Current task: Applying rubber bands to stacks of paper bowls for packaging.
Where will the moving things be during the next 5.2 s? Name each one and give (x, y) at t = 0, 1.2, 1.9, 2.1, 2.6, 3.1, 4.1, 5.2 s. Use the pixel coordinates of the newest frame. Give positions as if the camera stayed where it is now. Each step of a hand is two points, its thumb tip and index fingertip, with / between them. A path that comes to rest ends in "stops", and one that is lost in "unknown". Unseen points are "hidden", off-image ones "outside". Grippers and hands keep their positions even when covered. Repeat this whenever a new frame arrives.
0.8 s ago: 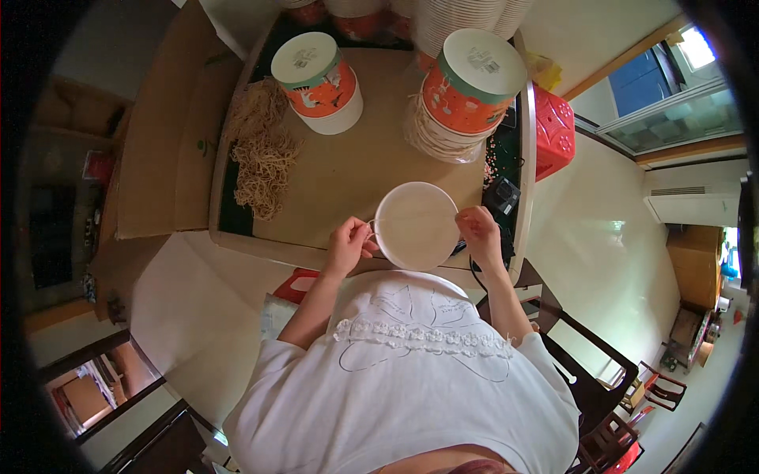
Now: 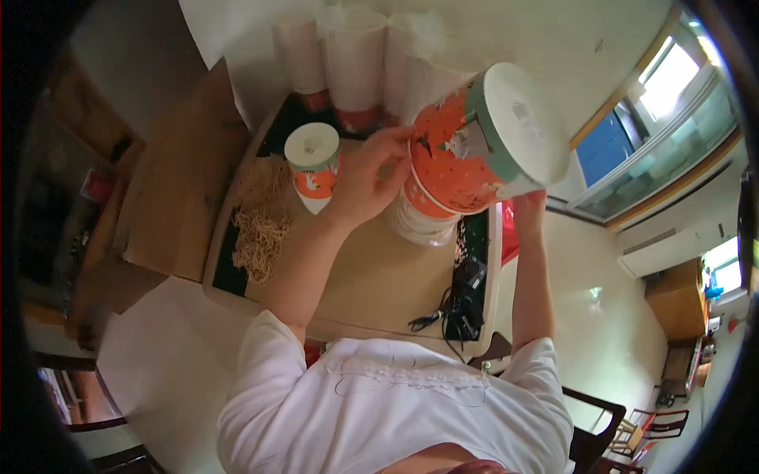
orange and green paper bowl with string handle: (484, 142) (461, 160) (451, 173) stops
left hand: (410, 164)/(409, 157) (423, 215)/(432, 206) (454, 243)/(458, 227) (455, 236)/(457, 219) (458, 190)/(477, 175) (457, 190)/(465, 174) (312, 242)/(312, 238) (312, 187)/(313, 190)
right hand: (517, 179)/(519, 173) (494, 185)/(491, 182) (482, 201)/(482, 203) (461, 211)/(459, 216) (472, 212)/(470, 213) (468, 218)/(468, 217) (381, 222)/(381, 219) (372, 165)/(368, 172)

